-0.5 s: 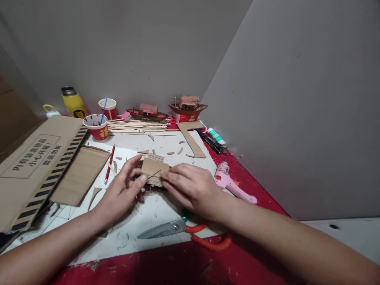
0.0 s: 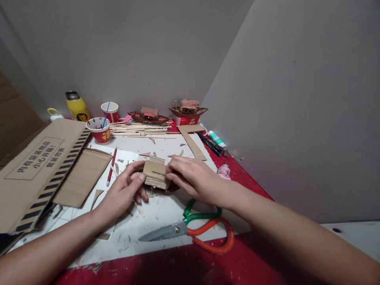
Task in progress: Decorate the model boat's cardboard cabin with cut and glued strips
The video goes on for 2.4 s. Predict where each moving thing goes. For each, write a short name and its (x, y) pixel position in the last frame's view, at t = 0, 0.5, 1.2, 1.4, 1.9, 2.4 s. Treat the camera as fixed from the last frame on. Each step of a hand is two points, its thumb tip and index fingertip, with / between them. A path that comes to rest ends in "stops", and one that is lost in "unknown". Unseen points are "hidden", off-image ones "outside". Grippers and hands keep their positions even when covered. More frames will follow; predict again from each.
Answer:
brown model boat with plain cardboard cabin roof: (156, 175) (153, 175) (164, 200) (166, 198) (176, 182) (165, 198)
left hand: (147, 172)/(147, 164) (138, 167)/(140, 172) (144, 181)/(153, 191) (143, 179)/(154, 179) (137, 171)/(146, 165) (149, 189)/(165, 183)
right hand: (168, 177)/(169, 181) (196, 197)/(197, 205) (184, 211)/(171, 185) (187, 210)/(172, 185) (188, 197)/(178, 173) (185, 219)/(166, 186)

